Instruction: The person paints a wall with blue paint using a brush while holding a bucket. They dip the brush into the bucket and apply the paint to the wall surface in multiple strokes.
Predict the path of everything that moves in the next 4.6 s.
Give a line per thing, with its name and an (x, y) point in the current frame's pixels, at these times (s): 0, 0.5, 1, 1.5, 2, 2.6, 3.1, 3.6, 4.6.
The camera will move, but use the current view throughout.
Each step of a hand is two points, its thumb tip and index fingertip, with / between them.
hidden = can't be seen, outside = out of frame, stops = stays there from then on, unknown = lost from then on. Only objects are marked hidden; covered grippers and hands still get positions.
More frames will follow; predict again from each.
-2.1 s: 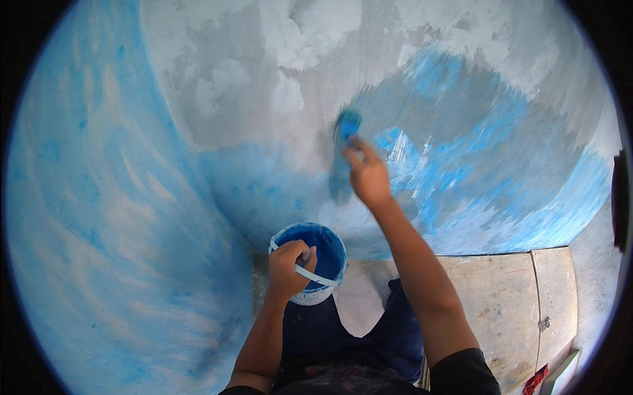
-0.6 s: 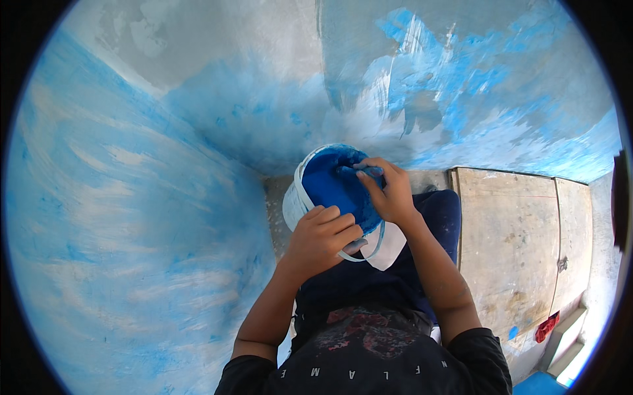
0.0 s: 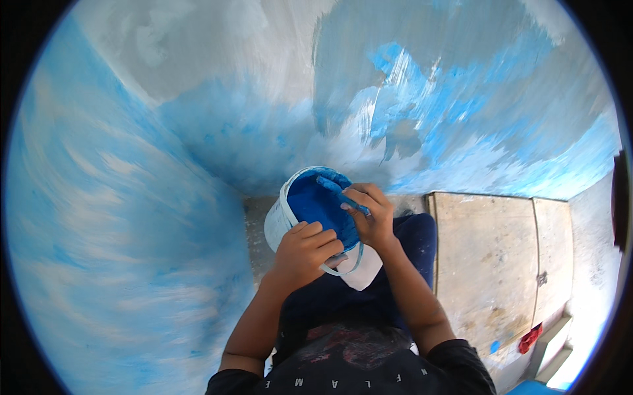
white bucket of blue paint: (312, 212) (312, 212) (311, 214) (306, 209) (307, 209) (295, 214) (284, 216) stops
blue paintbrush: (341, 195) (353, 198) (355, 190) (344, 185) (355, 191) (344, 144) (369, 7) outside outside
left hand: (343, 258)/(334, 252) (337, 254)/(327, 245) (337, 250)/(324, 241) (328, 246)/(312, 240) (327, 244)/(312, 240) (321, 254)/(311, 240) (305, 256)/(298, 237) (309, 254)/(299, 238) (310, 250)/(302, 233)
right hand: (346, 203)/(347, 193) (353, 204)/(354, 197) (359, 198)/(363, 193) (334, 179)/(351, 180) (343, 194)/(350, 185) (370, 157)/(356, 141) (390, 12)/outside (418, 4)/outside (403, 22)/(400, 3)

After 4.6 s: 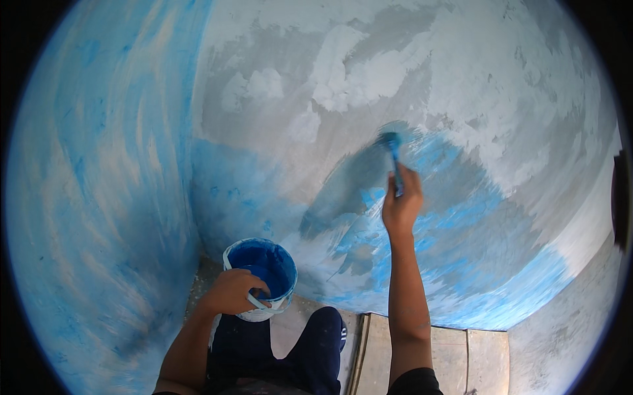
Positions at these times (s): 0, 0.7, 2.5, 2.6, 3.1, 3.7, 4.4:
blue paintbrush: (395, 158) (391, 146) (319, 212) (341, 179) (325, 206) (307, 210) (308, 192)
right hand: (393, 176)/(397, 163) (382, 165)/(385, 151) (323, 221)/(324, 212) (342, 193)/(343, 184) (331, 218)/(324, 206) (314, 219)/(309, 208) (314, 208)/(311, 197)

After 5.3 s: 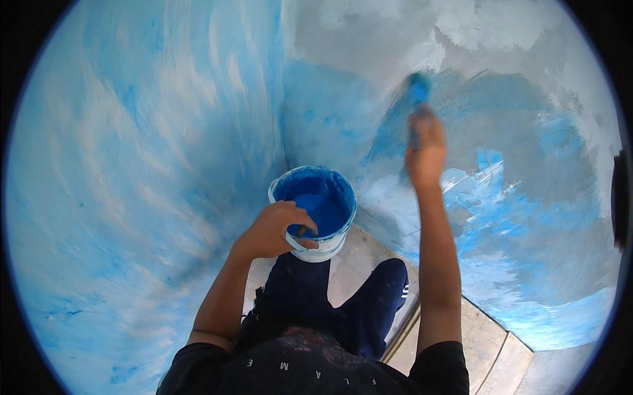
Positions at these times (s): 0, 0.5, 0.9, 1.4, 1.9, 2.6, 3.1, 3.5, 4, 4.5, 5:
white bucket of blue paint: (314, 210) (311, 208) (316, 208) (316, 213) (314, 212) (315, 214) (305, 207) (302, 201) (299, 200) (304, 200) (304, 199)
blue paintbrush: (417, 105) (489, 95) (519, 95) (532, 101) (425, 110) (452, 153) (384, 140) (418, 68) (444, 83) (414, 90) (370, 136)
left hand: (317, 249)/(314, 235) (313, 250)/(311, 234) (310, 247)/(308, 232) (303, 240)/(302, 228) (305, 241)/(304, 228) (305, 244)/(308, 230) (306, 243)/(306, 227) (312, 244)/(309, 229) (312, 235)/(307, 222) (313, 233)/(308, 221) (316, 231)/(311, 220)
right hand: (417, 133)/(409, 118) (473, 109)/(477, 94) (502, 113)/(508, 91) (521, 111)/(526, 101) (439, 120)/(437, 108) (454, 161)/(453, 152) (392, 162)/(385, 151) (410, 101)/(406, 88) (430, 109)/(429, 94) (416, 99)/(414, 88) (378, 142)/(373, 133)

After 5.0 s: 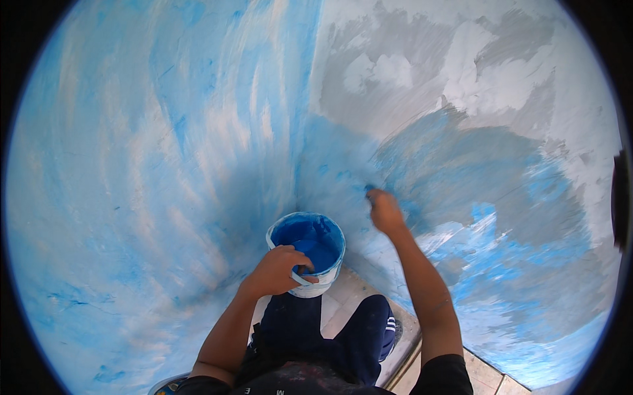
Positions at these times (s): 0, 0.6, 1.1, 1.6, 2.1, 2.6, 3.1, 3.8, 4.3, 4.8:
white bucket of blue paint: (306, 252) (306, 251) (302, 251) (303, 251) (315, 261) (305, 259) (313, 265) (302, 257) (305, 260) (308, 261)
blue paintbrush: (372, 193) (430, 164) (513, 142) (505, 135) (487, 138) (413, 226) (379, 299) (348, 264) (331, 254) (334, 258)
left hand: (316, 283)/(311, 272) (314, 286)/(308, 273) (309, 286)/(304, 273) (311, 284)/(306, 274) (332, 240)/(317, 238) (325, 212)/(329, 208) (322, 265)/(313, 261) (306, 302)/(297, 297) (312, 305)/(303, 302) (326, 314)/(320, 307)
right hand: (379, 199)/(375, 190) (443, 173)/(440, 163) (512, 155)/(512, 146) (491, 153)/(492, 141) (481, 158)/(479, 149) (443, 229)/(441, 214) (405, 305)/(403, 301) (360, 264)/(362, 257) (327, 253)/(332, 246) (332, 262)/(337, 251)

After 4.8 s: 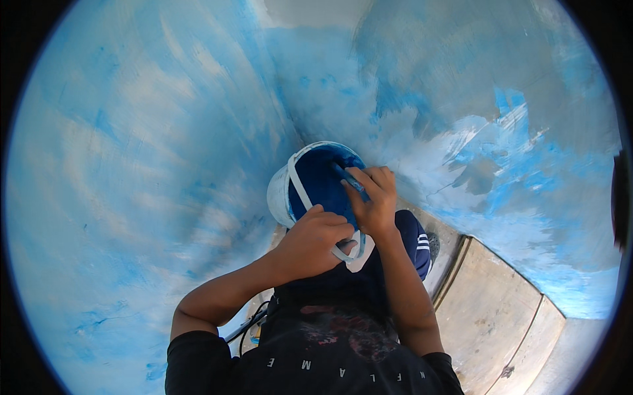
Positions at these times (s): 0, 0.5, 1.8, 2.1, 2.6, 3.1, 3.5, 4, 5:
white bucket of blue paint: (318, 190) (314, 195) (311, 184) (307, 196) (261, 187) (221, 167) (211, 168) (220, 160) (220, 163)
blue paintbrush: (348, 179) (351, 184) (379, 190) (381, 185) (391, 169) (341, 101) (322, 47) outside (254, 25)
left hand: (352, 248)/(344, 241) (359, 252)/(351, 247) (330, 211)/(321, 215) (311, 178)/(304, 176) (208, 85)/(226, 51) (191, 69)/(168, 55) (195, 75)/(168, 67) (192, 88)/(160, 97) (189, 89)/(162, 99)
right hand: (348, 184)/(349, 170) (352, 190)/(352, 177) (412, 198)/(398, 200) (418, 200)/(406, 197) (427, 181)/(414, 176) (350, 103)/(356, 104) (336, 51)/(336, 50) outside (263, 33)/(257, 29)

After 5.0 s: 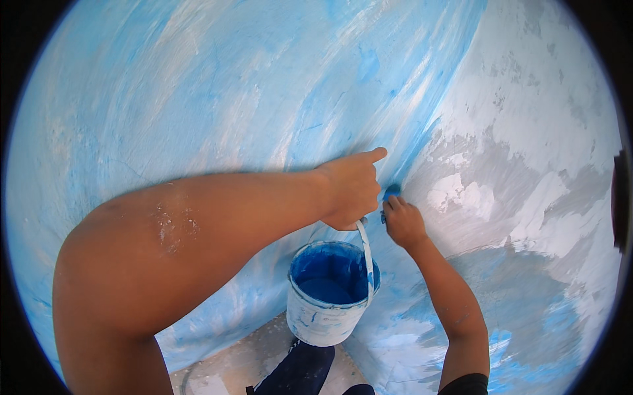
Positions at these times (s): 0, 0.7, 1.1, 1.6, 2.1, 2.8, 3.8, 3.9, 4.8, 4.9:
blue paintbrush: (390, 199) (372, 231) (462, 143) (428, 174) (376, 231) (406, 213) (393, 218) (439, 186) (459, 146) (449, 161)
left hand: (355, 223)/(331, 204) (356, 223)/(331, 205) (352, 221)/(329, 205) (356, 223)/(333, 207) (350, 223)/(335, 207) (349, 226)/(332, 210) (343, 217)/(324, 197) stops
right hand: (390, 210)/(389, 204) (376, 233)/(378, 232) (456, 154)/(457, 145) (429, 172)/(429, 171) (371, 248)/(369, 243) (401, 233)/(395, 222) (394, 220)/(396, 218) (436, 185)/(435, 178) (447, 171)/(443, 162) (434, 192)/(432, 181)

